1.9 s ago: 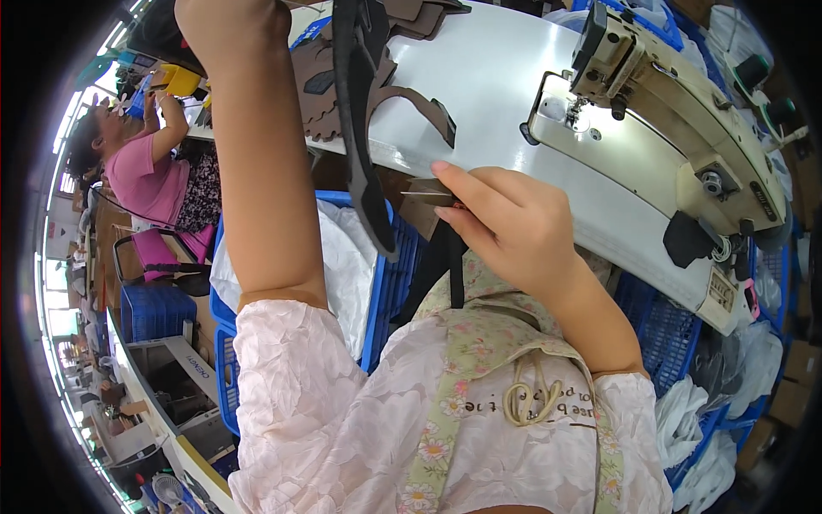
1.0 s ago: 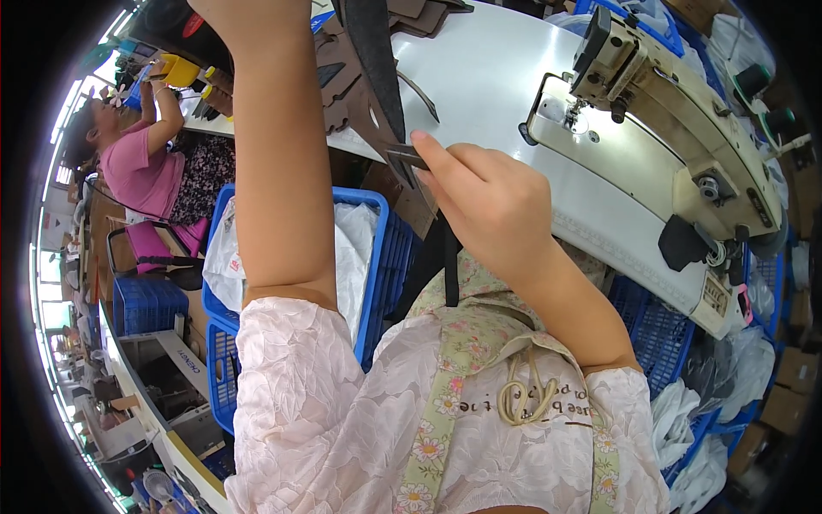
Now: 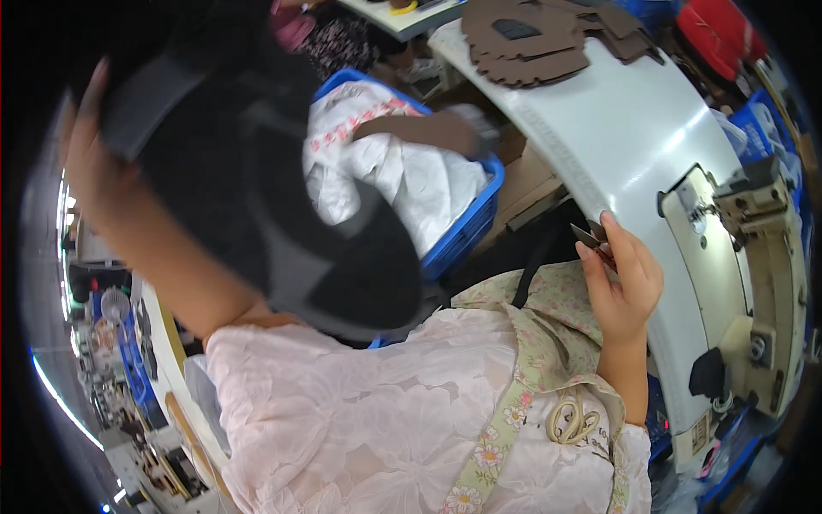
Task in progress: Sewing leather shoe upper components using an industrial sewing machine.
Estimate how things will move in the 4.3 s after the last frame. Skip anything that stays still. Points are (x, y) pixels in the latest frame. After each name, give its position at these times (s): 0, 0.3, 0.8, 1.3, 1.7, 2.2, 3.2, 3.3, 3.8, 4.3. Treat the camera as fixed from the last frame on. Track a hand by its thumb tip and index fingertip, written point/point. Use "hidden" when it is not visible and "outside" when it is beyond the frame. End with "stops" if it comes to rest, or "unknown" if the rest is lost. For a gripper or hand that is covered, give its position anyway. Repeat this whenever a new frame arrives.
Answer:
brown and black leather shoe upper: (244, 180) (257, 322) hidden hidden hidden hidden hidden hidden hidden hidden
small metal thread snips: (597, 242) (560, 235) (624, 217) (665, 239) (664, 234) (666, 238) (694, 312) (701, 339) (692, 432) (696, 439)
brown and black leather shoe upper: (552, 26) (552, 26) (552, 26) (569, 12) (572, 11) outside (654, 178) (646, 172) (658, 196) (653, 196)
left hand: (115, 82)/(109, 63) (174, 207)/(170, 194) (282, 185)/(264, 162) (563, 35)/(538, 11) (548, 23)/(531, 3) outside (590, 186)/(598, 161) (583, 175)/(592, 153) (590, 162)/(611, 157) (591, 157)/(603, 155)
right hand: (582, 248)/(602, 216) (557, 243)/(565, 210) (614, 232)/(630, 206) (654, 250)/(670, 237) (652, 248)/(670, 233) (649, 250)/(668, 237) (676, 307)/(697, 302) (684, 339)/(705, 335) (689, 427)/(695, 421) (708, 381)/(704, 399)

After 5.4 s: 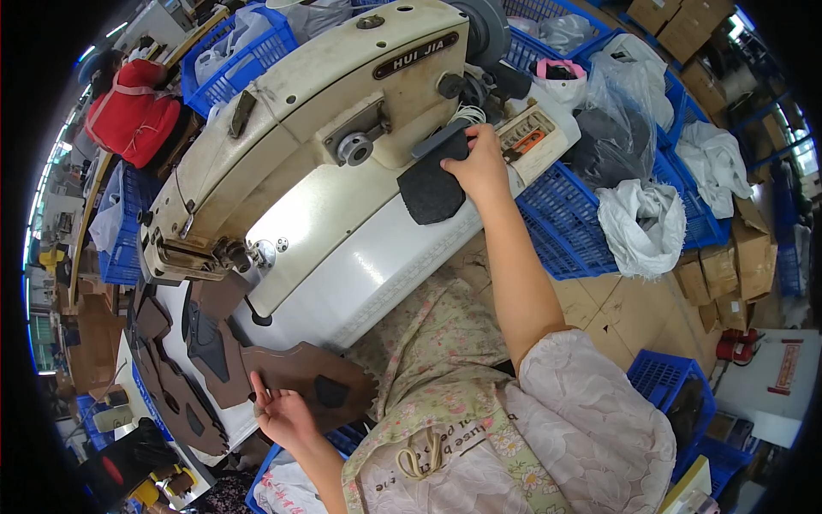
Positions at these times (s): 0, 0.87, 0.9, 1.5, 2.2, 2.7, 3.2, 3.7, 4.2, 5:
brown and black leather shoe upper: (254, 364) (251, 352) (252, 357) (233, 386) (283, 338) (294, 345) (301, 344) (298, 343) stops
black leather patch: (432, 188) (312, 369) (313, 373) (283, 380) (302, 370) (260, 314) (276, 319) (266, 316) (271, 300) (263, 293)
left hand: (256, 397)/(252, 372) (275, 387)/(269, 367) (281, 381)/(274, 363) (267, 404)/(257, 392) (284, 378)/(280, 363) (247, 317)/(247, 299) (263, 296)/(266, 267) (250, 294)/(252, 278) (275, 309)/(267, 293) (275, 306)/(273, 284)
right hand: (445, 163)/(470, 134) (310, 342)/(323, 328) (301, 357)/(313, 342) (300, 331)/(288, 314) (335, 299)/(312, 270) (317, 309)/(304, 276) unknown

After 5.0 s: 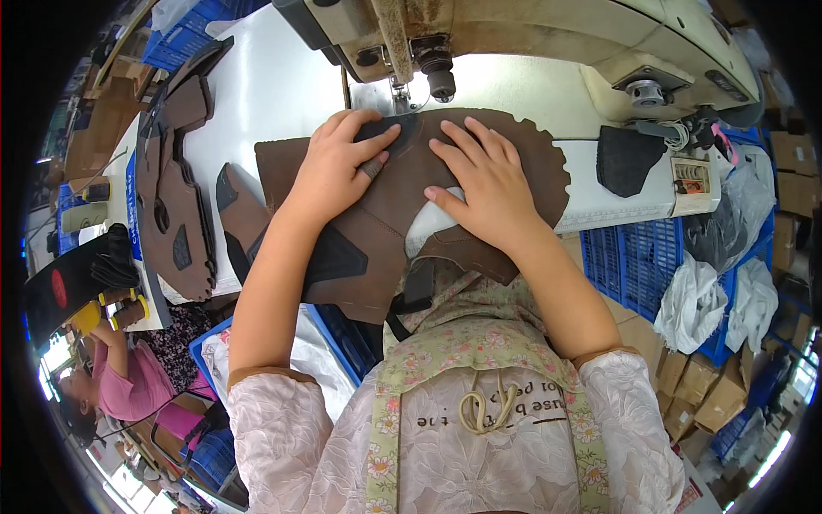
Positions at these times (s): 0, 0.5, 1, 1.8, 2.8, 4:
brown and black leather shoe upper: (385, 206) (383, 194) (384, 188) stops
black leather patch: (381, 132) (375, 120) (376, 114) stops
left hand: (381, 155)/(396, 130) (370, 143)/(382, 118) (370, 136)/(382, 113) (371, 136)/(385, 110) (367, 137)/(383, 112) (362, 135)/(381, 111)
right hand: (434, 191)/(440, 145) (426, 173)/(428, 128) (426, 164)/(427, 118) (429, 164)/(429, 120) (419, 165)/(427, 122) (420, 163)/(426, 122)

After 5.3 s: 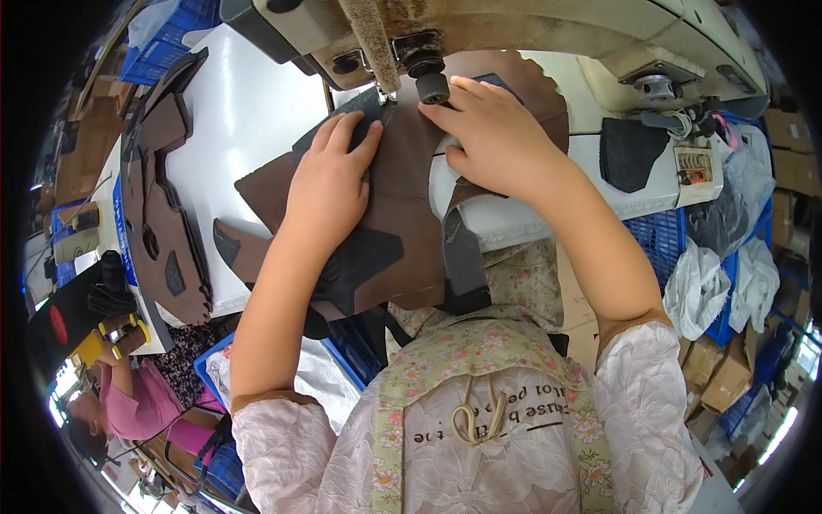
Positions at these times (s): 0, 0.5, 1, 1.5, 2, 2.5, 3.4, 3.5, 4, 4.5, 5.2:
brown and black leather shoe upper: (398, 190) (414, 189) (417, 175) (420, 164) (418, 148) (415, 145) (415, 132) (413, 128) (407, 116) stops
black leather patch: (344, 118) (343, 116) (347, 114) (351, 113) (351, 110) (354, 108) (350, 109) (350, 110) (342, 94) (344, 97) (345, 101)
left hand: (342, 177)/(381, 124) (371, 164)/(379, 118) (374, 170)/(384, 132) (390, 172)/(393, 135) (387, 166)/(398, 126) (366, 167)/(394, 136) (364, 167)/(381, 143) (366, 173)/(377, 146) (368, 148)/(364, 121) (370, 155)/(359, 129) (394, 156)/(373, 133)
right hand: (455, 145)/(429, 111) (439, 150)/(417, 122) (449, 136)/(422, 114) (447, 148)/(420, 127) (462, 145)/(431, 126) (468, 161)/(434, 144) (465, 190)/(439, 155) (456, 199)/(434, 156) (419, 190)/(412, 142) (414, 175)/(414, 131) (429, 158)/(424, 119)

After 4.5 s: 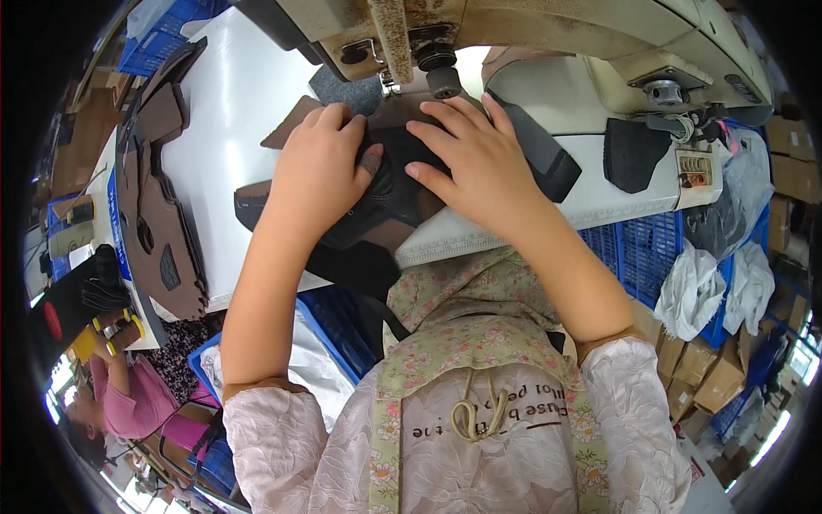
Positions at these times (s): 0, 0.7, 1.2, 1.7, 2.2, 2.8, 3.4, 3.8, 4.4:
black leather patch: (348, 89) (349, 93) (348, 96) (348, 91) (347, 82) (335, 98) (334, 93) (350, 100) (353, 107)
left hand: (373, 148)/(362, 121) (397, 150)/(376, 126) (392, 157)/(375, 125) (409, 145)/(385, 119) (409, 138)/(387, 109) (429, 152)/(391, 120) (362, 124)/(357, 113) (365, 117)/(361, 88) (370, 120)/(364, 92)
right hand: (417, 170)/(419, 125) (433, 153)/(429, 113) (434, 153)/(427, 113) (447, 129)/(432, 93) (447, 113)/(437, 87) (437, 128)/(446, 88) (436, 136)/(422, 108) (384, 168)/(377, 152) (390, 175)/(386, 161)

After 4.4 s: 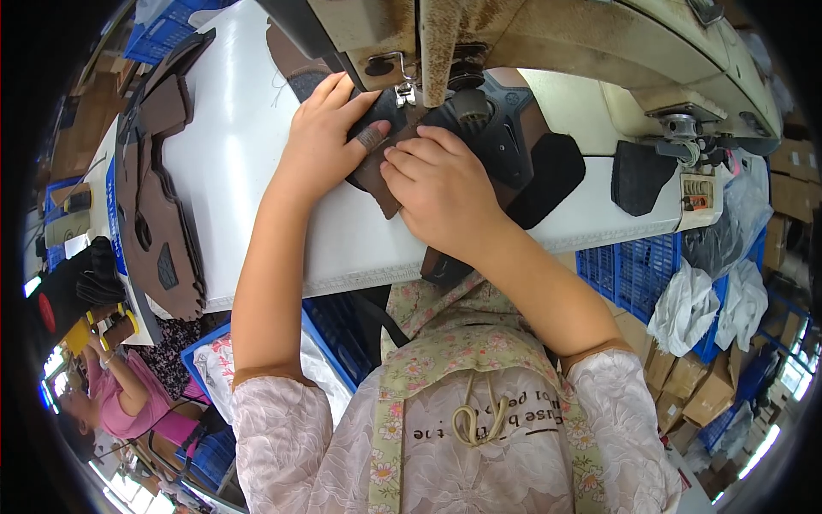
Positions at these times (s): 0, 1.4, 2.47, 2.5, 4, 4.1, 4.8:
brown and black leather shoe upper: (417, 118) (434, 105) (331, 91) stops
black leather patch: (365, 113) (354, 86) (379, 128) (381, 125) (378, 120) (378, 119) (370, 114)
left hand: (381, 129)/(376, 99) (381, 95)/(379, 80) (351, 167)/(384, 108) (348, 170)/(388, 112) (343, 159)/(386, 117) (345, 162)/(388, 120) (346, 165)/(377, 131)
right hand: (401, 187)/(397, 173) (405, 172)/(396, 140) (464, 140)/(436, 110) (461, 140)/(434, 111) (452, 148)/(431, 124) (454, 154)/(436, 131) (459, 147)/(437, 133)

